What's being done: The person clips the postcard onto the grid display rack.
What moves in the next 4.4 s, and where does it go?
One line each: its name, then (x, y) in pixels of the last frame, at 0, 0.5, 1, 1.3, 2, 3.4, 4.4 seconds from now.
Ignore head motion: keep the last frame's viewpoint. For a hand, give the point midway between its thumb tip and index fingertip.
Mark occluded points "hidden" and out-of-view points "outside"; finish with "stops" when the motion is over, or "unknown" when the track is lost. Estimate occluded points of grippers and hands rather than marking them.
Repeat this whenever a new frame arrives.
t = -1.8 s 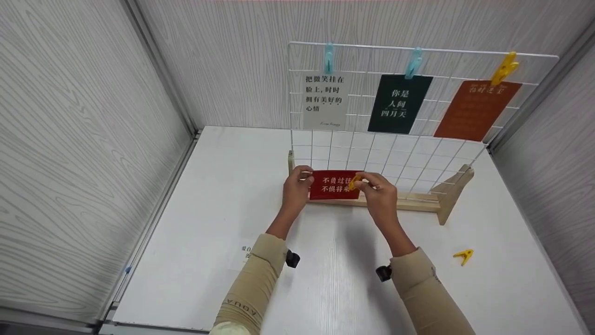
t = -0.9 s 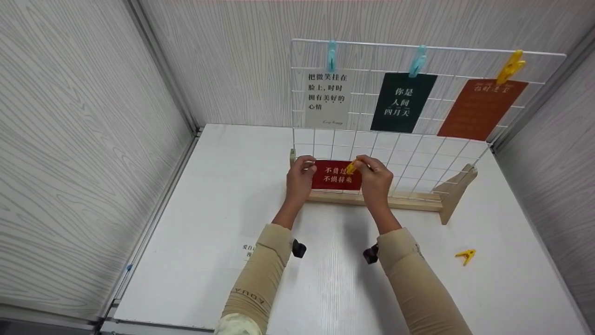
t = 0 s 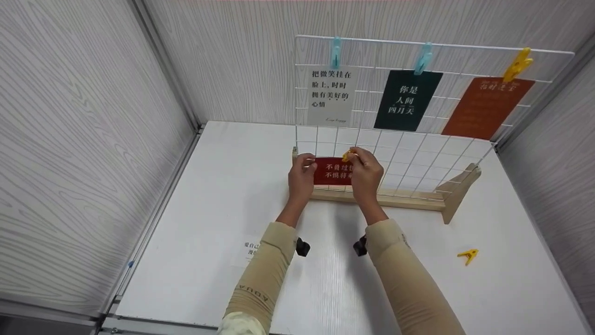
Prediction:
left hand: (312, 156) (312, 156) (312, 156) (312, 156) (312, 157) (288, 181) (245, 212)
right hand: (345, 147) (343, 147) (343, 146) (342, 144) (362, 161) (410, 211) (453, 233)

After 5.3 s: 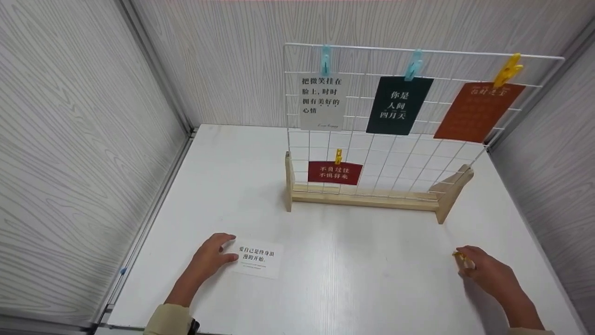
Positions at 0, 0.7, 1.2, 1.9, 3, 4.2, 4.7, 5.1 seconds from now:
white landscape postcard: (257, 258) (258, 256) (260, 259) (273, 258) (306, 251) (349, 242) (362, 239) (373, 233)
yellow clothespin: (462, 259) (462, 263) (460, 259) (446, 253) (423, 247) (417, 229) (415, 221) (418, 215)
left hand: (232, 241) (238, 241) (235, 234) (246, 229) (278, 222) (322, 216) (336, 211) (344, 209)
right hand: (454, 256) (452, 261) (448, 255) (432, 247) (415, 242) (412, 224) (411, 215) (414, 208)

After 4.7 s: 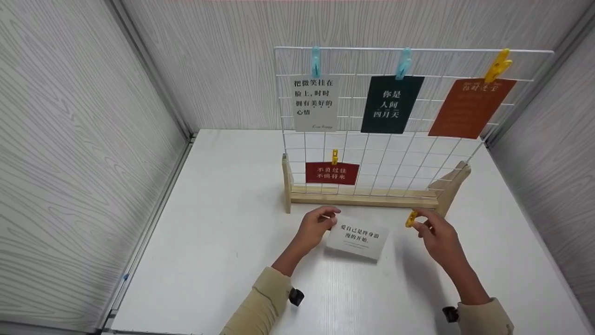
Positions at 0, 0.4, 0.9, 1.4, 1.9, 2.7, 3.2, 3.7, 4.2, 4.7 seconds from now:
white landscape postcard: (358, 238) (369, 232) (381, 225) (390, 215) (396, 200) (404, 182) stops
yellow clothespin: (412, 219) (414, 213) (418, 203) (425, 194) (425, 183) (422, 169) (419, 163) stops
left hand: (334, 211) (343, 209) (354, 200) (365, 193) (372, 181) (381, 165) stops
right hand: (409, 213) (411, 206) (415, 197) (425, 186) (425, 175) (423, 160) (420, 154) stops

